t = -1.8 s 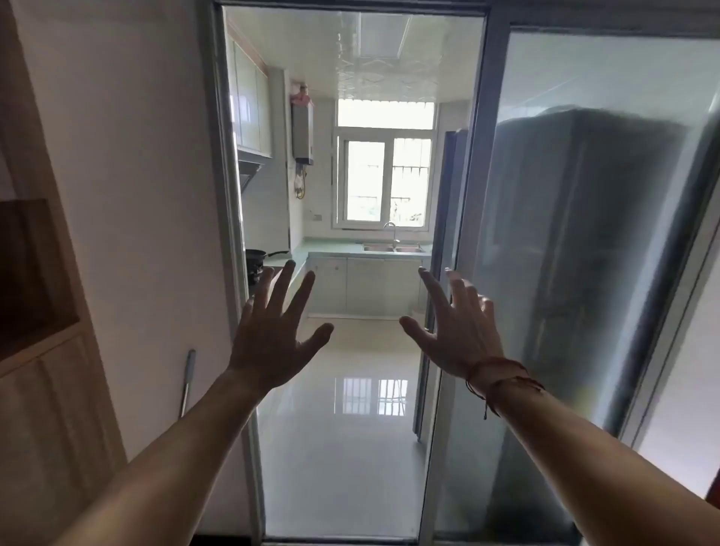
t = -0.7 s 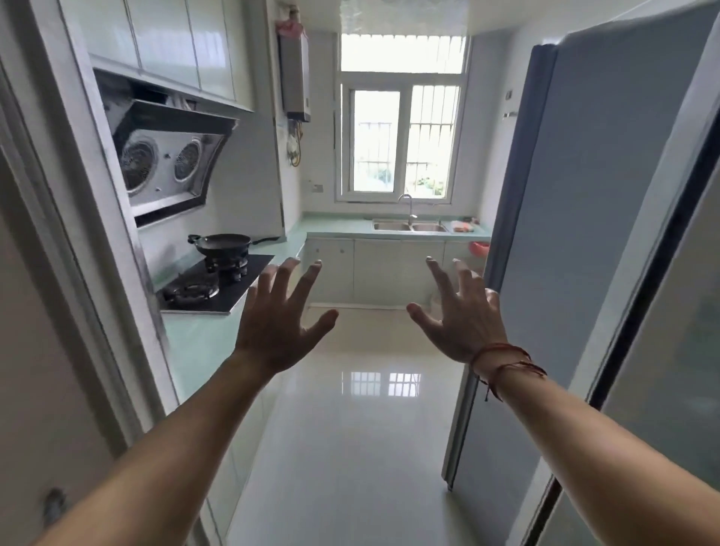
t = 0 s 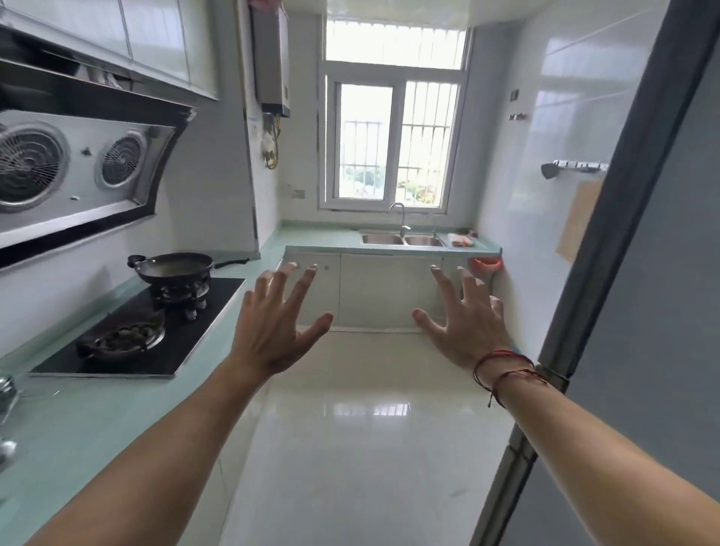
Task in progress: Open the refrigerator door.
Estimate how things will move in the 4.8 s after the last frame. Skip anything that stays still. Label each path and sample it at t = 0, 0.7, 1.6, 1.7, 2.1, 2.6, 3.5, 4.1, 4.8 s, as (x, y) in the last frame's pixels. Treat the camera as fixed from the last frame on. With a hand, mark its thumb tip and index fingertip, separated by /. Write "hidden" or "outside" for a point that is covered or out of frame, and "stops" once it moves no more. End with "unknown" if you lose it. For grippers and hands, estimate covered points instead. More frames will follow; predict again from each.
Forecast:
left hand: (329, 315)/(310, 274) (360, 245)/(350, 229) (381, 215)/(379, 208) (388, 214)/(387, 207) (427, 212)/(429, 203) (475, 212)/(482, 204) (551, 224)/(575, 221) (594, 229)/(626, 226) (621, 232)/(661, 229)
right hand: (417, 310)/(436, 266) (401, 252)/(412, 230) (416, 221)/(427, 209) (420, 221)/(432, 209) (458, 219)/(471, 209) (508, 222)/(524, 213) (567, 236)/(587, 226) (595, 239)/(616, 226) (610, 240)/(628, 226)

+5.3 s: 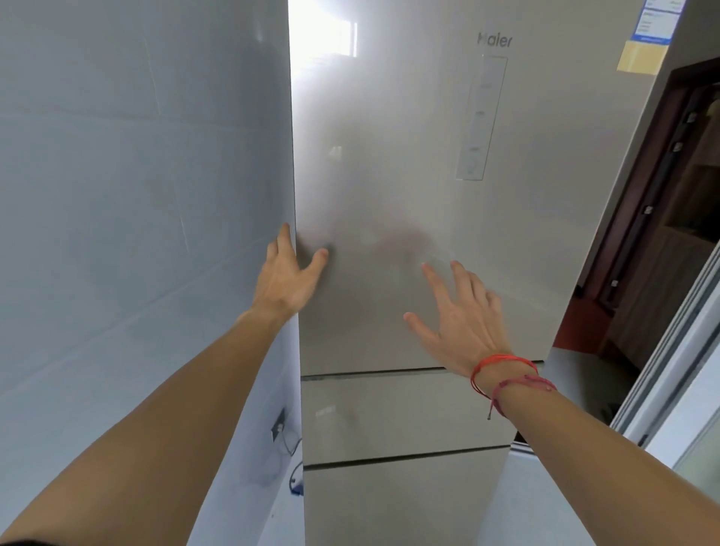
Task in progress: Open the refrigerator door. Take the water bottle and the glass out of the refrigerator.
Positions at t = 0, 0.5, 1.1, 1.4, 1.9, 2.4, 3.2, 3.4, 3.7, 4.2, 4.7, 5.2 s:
upper refrigerator door: (461, 175) (449, 193) (471, 212) (533, 248) outside outside outside outside outside outside stops
left hand: (325, 248)/(283, 224) (319, 245)/(305, 233) (344, 302)/(329, 275) (431, 395)/(426, 330) outside outside outside outside outside outside/(716, 320) (487, 281)/(446, 224) (492, 251)/(442, 197)
right hand: (410, 311)/(428, 264) (413, 332)/(431, 283) (400, 377)/(433, 309) (443, 458)/(502, 362) outside outside outside outside outside outside (566, 284)/(597, 222) (563, 252)/(585, 187)

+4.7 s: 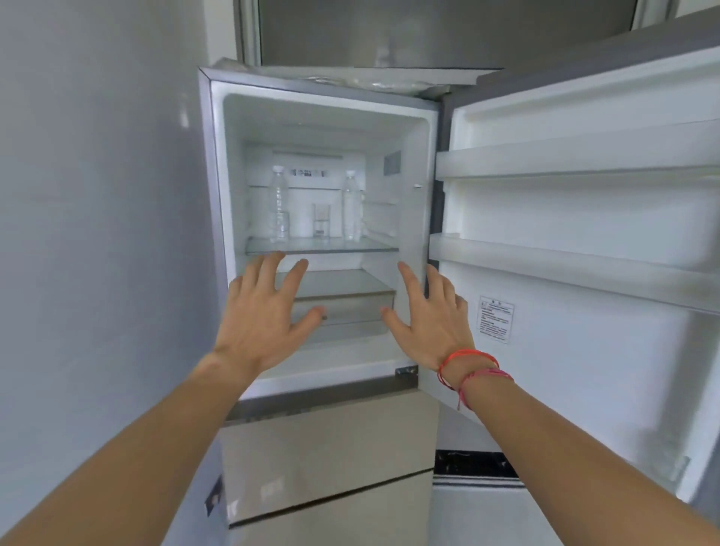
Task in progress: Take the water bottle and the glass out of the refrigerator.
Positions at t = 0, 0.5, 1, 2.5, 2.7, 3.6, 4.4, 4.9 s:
left hand: (321, 307)/(300, 269) (321, 285)/(296, 251) (320, 271)/(299, 239) (296, 208)/(277, 191) (293, 203)/(269, 190) (290, 217)/(273, 206) (297, 210)/(279, 197) (300, 212)/(281, 199)
right hand: (386, 305)/(404, 261) (383, 283)/(395, 238) (363, 275)/(373, 236) (315, 213)/(326, 195) (314, 211)/(330, 194) (312, 224)/(323, 210) (317, 217)/(329, 201) (316, 217)/(328, 199)

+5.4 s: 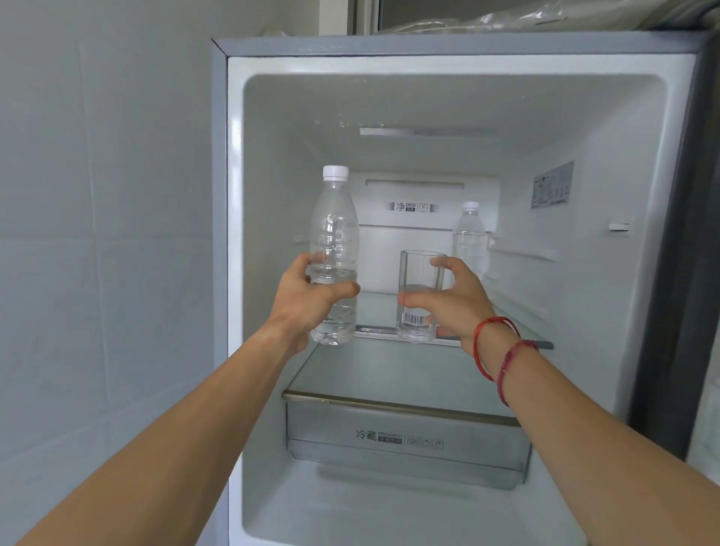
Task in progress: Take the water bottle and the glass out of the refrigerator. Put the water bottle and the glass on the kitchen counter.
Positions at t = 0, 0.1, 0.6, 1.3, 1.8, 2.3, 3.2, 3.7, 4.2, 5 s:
clear water bottle with white cap: (334, 256) (331, 258) (279, 282) (159, 377) outside hidden hidden hidden hidden hidden
clear drinking glass: (420, 296) (420, 302) (408, 342) (379, 463) outside hidden hidden hidden hidden hidden
left hand: (360, 289)/(334, 259) (358, 294)/(331, 263) (307, 331)/(286, 286) (207, 484)/(183, 375) outside unknown
right hand: (399, 295)/(425, 262) (400, 302)/(427, 266) (380, 343)/(421, 296) (334, 470)/(386, 376) outside/(60, 471) unknown

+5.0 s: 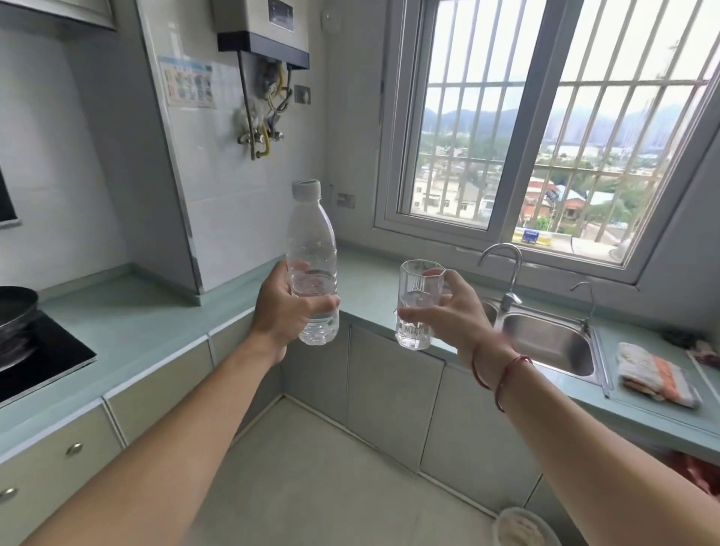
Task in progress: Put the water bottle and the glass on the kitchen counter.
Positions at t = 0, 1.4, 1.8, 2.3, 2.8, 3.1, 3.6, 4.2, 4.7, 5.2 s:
clear water bottle with white cap: (313, 265) (310, 247) (301, 238) (307, 236) (316, 242) (322, 249) (327, 259) (323, 267) stops
clear drinking glass: (419, 304) (373, 259) (351, 246) (345, 239) (350, 239) (349, 243) (346, 251) (343, 258) stops
left hand: (339, 303)/(314, 270) (331, 249)/(317, 234) (313, 235)/(303, 223) (314, 230)/(307, 220) (323, 235)/(318, 225) (325, 236)/(321, 232) (326, 246)/(323, 236) (324, 252)/(321, 244) stops
right hand: (398, 317)/(421, 280) (362, 263)/(374, 246) (340, 249)/(352, 235) (336, 241)/(347, 230) (341, 240)/(352, 231) (340, 244)/(351, 235) (337, 252)/(348, 243) (335, 259)/(345, 250) stops

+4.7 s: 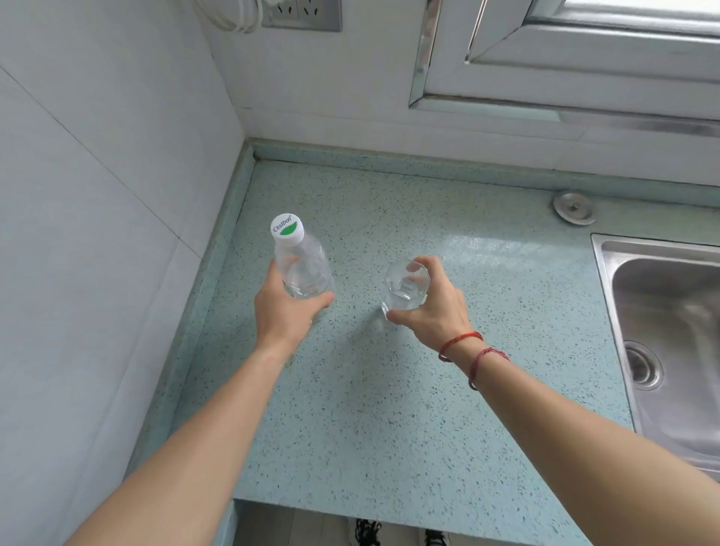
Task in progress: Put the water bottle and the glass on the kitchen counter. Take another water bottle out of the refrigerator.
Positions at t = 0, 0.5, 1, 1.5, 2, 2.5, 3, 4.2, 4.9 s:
left hand: (333, 294)/(301, 258) (331, 300)/(302, 266) (332, 299)/(303, 268) (328, 284)/(284, 248) (327, 285)/(258, 224) (424, 254)/(338, 137) (662, 233)/(516, 75) unknown
right hand: (386, 314)/(408, 266) (382, 316)/(404, 268) (386, 319)/(404, 273) (389, 314)/(425, 247) (415, 301)/(449, 219) (532, 251)/(581, 132) outside unknown

